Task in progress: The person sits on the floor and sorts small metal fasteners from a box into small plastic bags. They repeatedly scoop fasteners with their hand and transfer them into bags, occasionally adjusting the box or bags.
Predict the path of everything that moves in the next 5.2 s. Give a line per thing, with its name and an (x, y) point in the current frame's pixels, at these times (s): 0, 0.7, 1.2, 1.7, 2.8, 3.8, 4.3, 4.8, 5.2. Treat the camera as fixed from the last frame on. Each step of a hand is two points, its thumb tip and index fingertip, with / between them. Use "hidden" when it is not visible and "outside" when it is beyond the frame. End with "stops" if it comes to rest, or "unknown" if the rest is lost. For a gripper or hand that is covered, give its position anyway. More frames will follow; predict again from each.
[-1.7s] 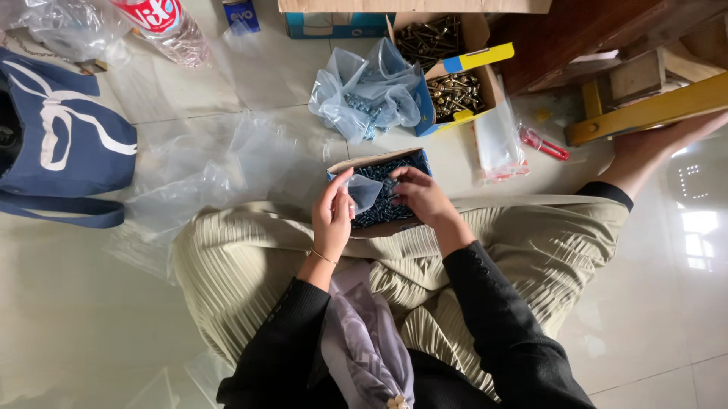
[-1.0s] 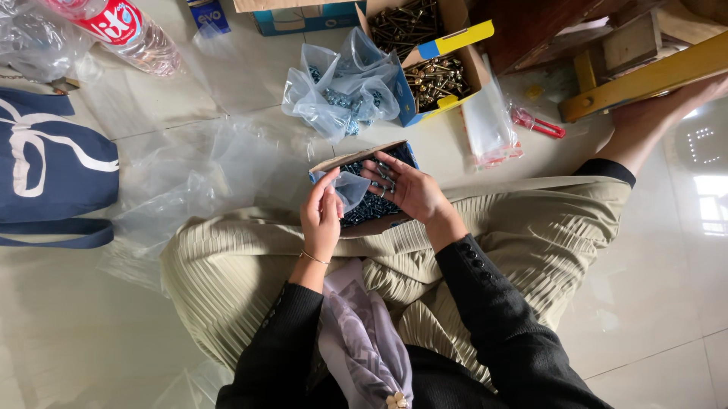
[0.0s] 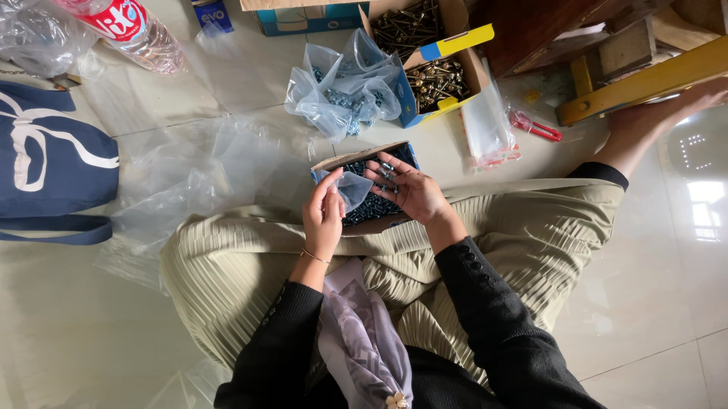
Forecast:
right hand: (395, 180)/(379, 154) (395, 180)/(378, 155) (394, 175)/(379, 162) (389, 181)/(383, 165) (353, 184)/(347, 187) (378, 195)/(373, 197) stops

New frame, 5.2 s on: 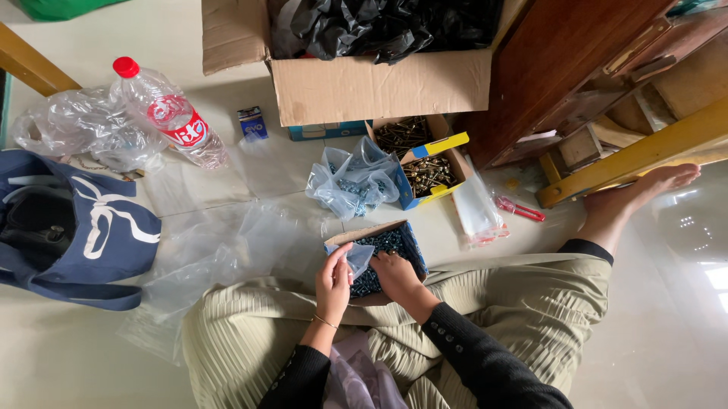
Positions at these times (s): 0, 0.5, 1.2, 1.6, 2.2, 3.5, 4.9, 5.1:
right hand: (378, 266)/(376, 269) (391, 255)/(388, 246) (405, 238)/(384, 230) (396, 259)/(393, 243) (362, 252)/(346, 249) (376, 269)/(375, 270) (408, 234)/(387, 230) (410, 234)/(389, 227)

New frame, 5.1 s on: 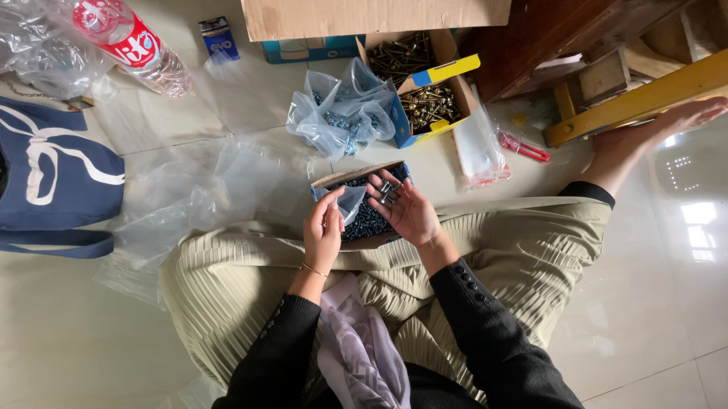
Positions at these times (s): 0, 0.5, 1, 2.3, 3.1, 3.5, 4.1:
right hand: (407, 180)/(383, 171) (401, 185)/(381, 174) (392, 200)/(389, 181) (386, 216)/(378, 207) (379, 219)/(373, 221) (373, 217)/(368, 209) (408, 181)/(384, 173)

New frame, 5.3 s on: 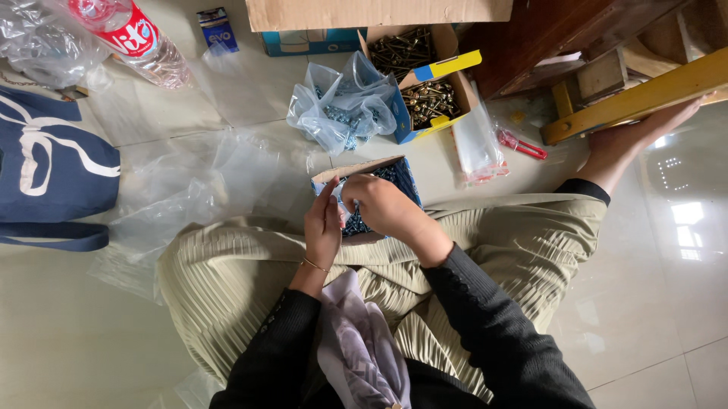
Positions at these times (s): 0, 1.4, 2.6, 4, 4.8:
right hand: (360, 193)/(348, 211) (364, 213)/(361, 209) (404, 173)/(383, 164) (347, 201)/(328, 208) (350, 214)/(351, 210)

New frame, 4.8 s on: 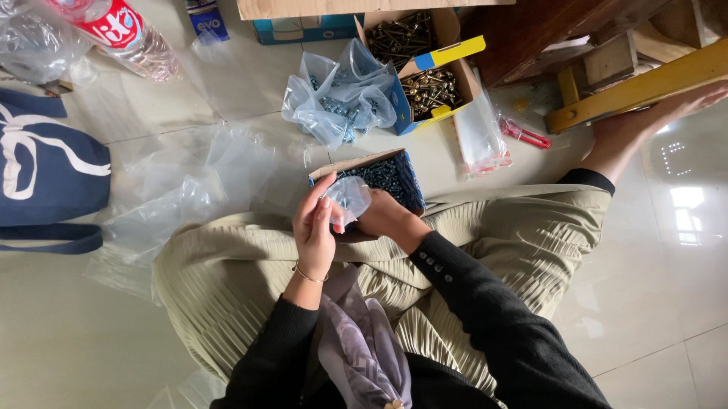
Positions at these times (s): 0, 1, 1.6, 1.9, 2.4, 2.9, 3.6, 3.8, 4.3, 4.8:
left hand: (324, 200)/(330, 175) (337, 205)/(350, 189) (330, 199)/(342, 184) (330, 199)/(342, 184) (330, 199)/(333, 178) (325, 200)/(329, 177) (324, 198)/(323, 175) (321, 198)/(322, 175) (321, 197)/(323, 176) (322, 198)/(331, 181)
right hand: (350, 209)/(351, 206) (393, 174)/(376, 162) (398, 176)/(380, 160) (398, 178)/(380, 164) (392, 171)/(383, 157) (353, 197)/(324, 200) (373, 209)/(367, 193) (369, 213)/(367, 196) (358, 209)/(359, 196) (368, 209)/(366, 199)

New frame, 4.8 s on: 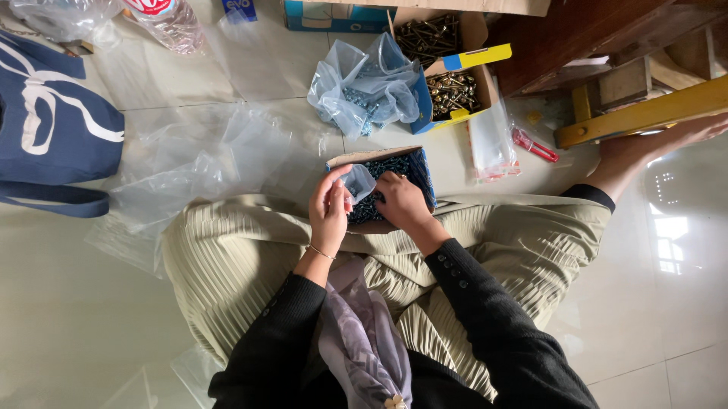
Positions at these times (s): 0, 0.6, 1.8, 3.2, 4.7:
small clear plastic bag: (357, 183) (360, 183) (360, 182) (414, 187) (392, 113)
left hand: (339, 184)/(349, 168) (340, 184)/(351, 170) (341, 184)/(352, 170) (382, 216)/(392, 192) (355, 203)/(366, 191)
right hand: (377, 202)/(377, 192) (387, 207)/(379, 200) (420, 170)/(399, 154) (420, 163)/(410, 181) (429, 150)/(438, 153)

